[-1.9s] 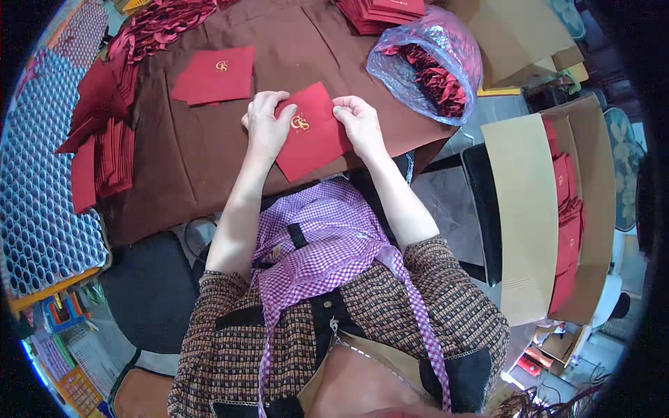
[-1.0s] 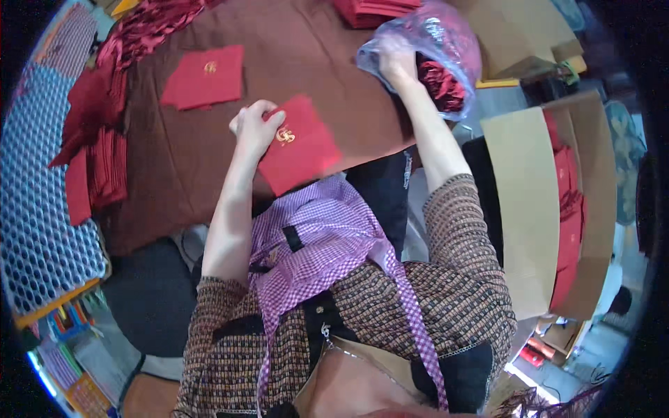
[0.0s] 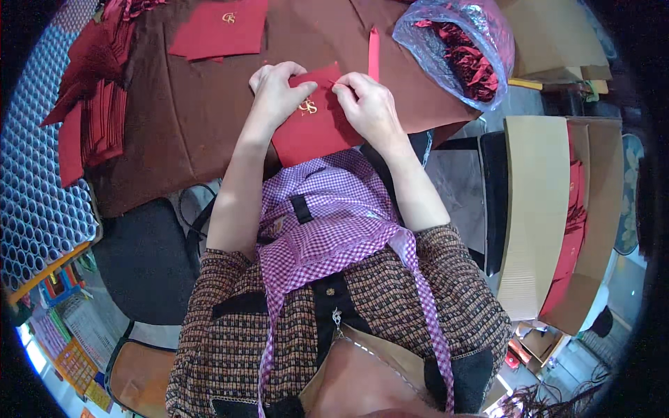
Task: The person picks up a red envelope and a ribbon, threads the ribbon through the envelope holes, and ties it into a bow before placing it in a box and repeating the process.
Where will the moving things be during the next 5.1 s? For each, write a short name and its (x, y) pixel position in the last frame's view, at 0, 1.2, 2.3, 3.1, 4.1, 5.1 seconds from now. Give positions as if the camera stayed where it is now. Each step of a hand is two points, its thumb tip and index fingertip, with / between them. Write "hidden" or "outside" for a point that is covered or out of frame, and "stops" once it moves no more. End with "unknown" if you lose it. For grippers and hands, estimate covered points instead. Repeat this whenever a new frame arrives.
red paper gift bag with gold logo: (317, 117) (324, 121) (334, 134) (326, 116) (333, 126) (333, 141)
red satin ribbon: (373, 61) (371, 61) (383, 62) (322, 70) (338, 82) (371, 95)
left hand: (309, 84)/(299, 73) (319, 91)/(317, 86) (331, 102)/(331, 98) (267, 56)/(270, 60) (310, 101)/(312, 90) (301, 120)/(303, 115)
right hand: (340, 87)/(342, 84) (333, 88)/(339, 88) (355, 99)/(351, 91) (362, 74)/(362, 76) (364, 89)/(354, 62) (413, 108)/(402, 93)

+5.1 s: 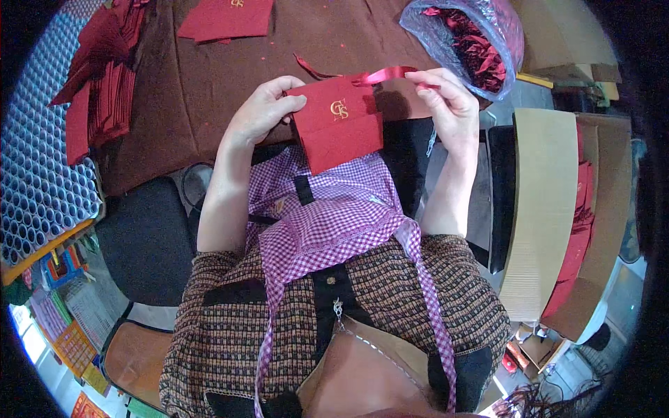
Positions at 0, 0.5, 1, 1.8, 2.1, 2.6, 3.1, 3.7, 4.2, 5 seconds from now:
red paper gift bag with gold logo: (338, 122) (338, 122) (334, 119) (333, 119) (332, 116) (335, 109) (338, 112) (347, 115) (364, 136) (326, 94)
red satin ribbon: (376, 76) (361, 83) (372, 86) (373, 87) (375, 85) (374, 80) (361, 79) (347, 113) (341, 124) (317, 57)
left hand: (306, 100)/(309, 95) (311, 104)/(313, 96) (311, 107)/(313, 99) (315, 107)/(314, 96) (315, 106)/(315, 95) (312, 101)/(310, 89) (313, 102)/(316, 95) (322, 114)/(325, 109) (287, 95)/(288, 89) (299, 91)/(312, 80)
right hand: (418, 90)/(407, 74) (349, 114)/(345, 106) (327, 108)/(333, 110) (332, 102)/(337, 102) (332, 100)/(339, 102) (334, 101)/(337, 82) (338, 107)/(345, 99) (363, 102)/(356, 91) (381, 117)/(375, 112) (378, 67)/(394, 41)

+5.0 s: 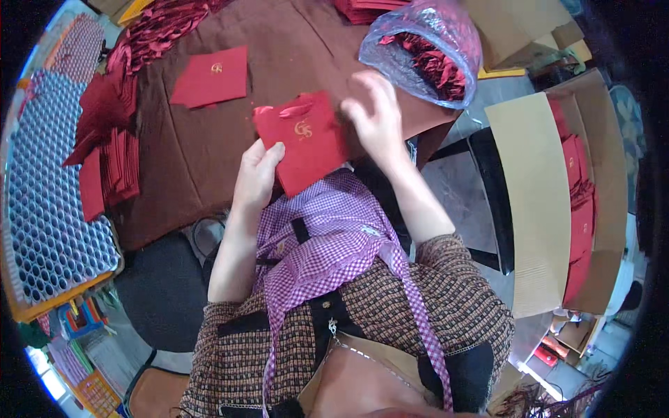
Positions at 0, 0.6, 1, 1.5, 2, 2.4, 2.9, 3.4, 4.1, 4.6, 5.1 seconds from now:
red satin ribbon: (290, 110) (309, 94) (304, 83) (304, 90) (301, 93) (302, 93) (304, 93) (304, 93) (301, 94) stops
red satin ribbon: hidden hidden hidden hidden hidden (338, 112) (315, 152) (416, 81) (379, 115) stops
red satin ribbon: hidden hidden hidden hidden hidden (375, 59) (368, 83) (372, 95) (379, 72) stops
left hand: (280, 143)/(290, 131) (267, 121)/(259, 110) (272, 123)/(270, 122) (277, 126)/(279, 120) (280, 130)/(281, 123) (283, 128)/(279, 126) (284, 126)/(281, 121) (286, 125)/(283, 120) (286, 124)/(282, 122) (289, 124)/(285, 119) (289, 125)/(289, 120)
right hand: (343, 107)/(352, 80) (333, 135)/(311, 105) (387, 43)/(381, 34) (393, 41)/(390, 36) (395, 45)/(400, 43) (326, 164)/(325, 160) (321, 110)/(314, 104) (444, 3)/outside (301, 116)/(303, 111) (303, 115)/(305, 113) (300, 116)/(301, 107)

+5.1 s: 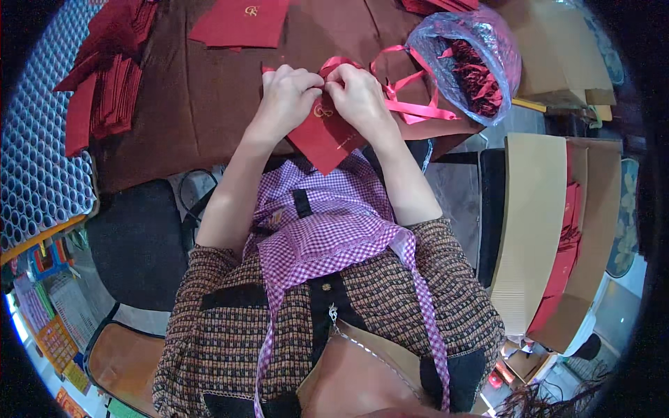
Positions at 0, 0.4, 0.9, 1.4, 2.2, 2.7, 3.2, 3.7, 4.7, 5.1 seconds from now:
red paper gift bag with gold logo: (327, 121) (331, 126) (331, 136) (328, 133) (317, 109) (334, 112) (325, 120) (325, 120) (345, 138) (342, 131)
red satin ribbon: (336, 62) (338, 67) hidden hidden hidden (322, 64) (315, 75) (316, 75) (310, 80) (305, 75)
red satin ribbon: (411, 109) (418, 106) (420, 107) (422, 104) (353, 89) (364, 93) (373, 109) (377, 97) (335, 91) (364, 87)
left hand: (318, 90)/(319, 84) (319, 89)/(320, 85) (328, 97)/(327, 104) (326, 95)/(325, 102) (287, 47)/(286, 60) (307, 95)/(312, 77) (302, 100)/(305, 84) (302, 96)/(304, 82) (318, 111)/(322, 105) (317, 109)/(320, 100)
right hand: (332, 84)/(335, 75) (341, 91)/(338, 84) (342, 102)/(341, 90) (339, 98)/(347, 85) (365, 83)/(366, 76) (369, 77)/(369, 67) (398, 140)/(397, 117) (454, 132)/(451, 116) (347, 93)/(346, 86) (340, 115)/(343, 107)

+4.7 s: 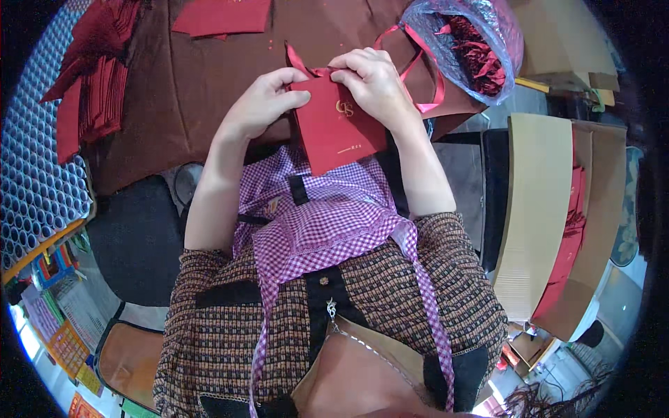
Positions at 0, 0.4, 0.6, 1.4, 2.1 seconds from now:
red satin ribbon: (326, 72) (356, 66) (360, 69) (361, 69) (368, 74)
right hand: (339, 74)/(337, 67) (332, 98)/(335, 88) (328, 100)/(331, 91) stops

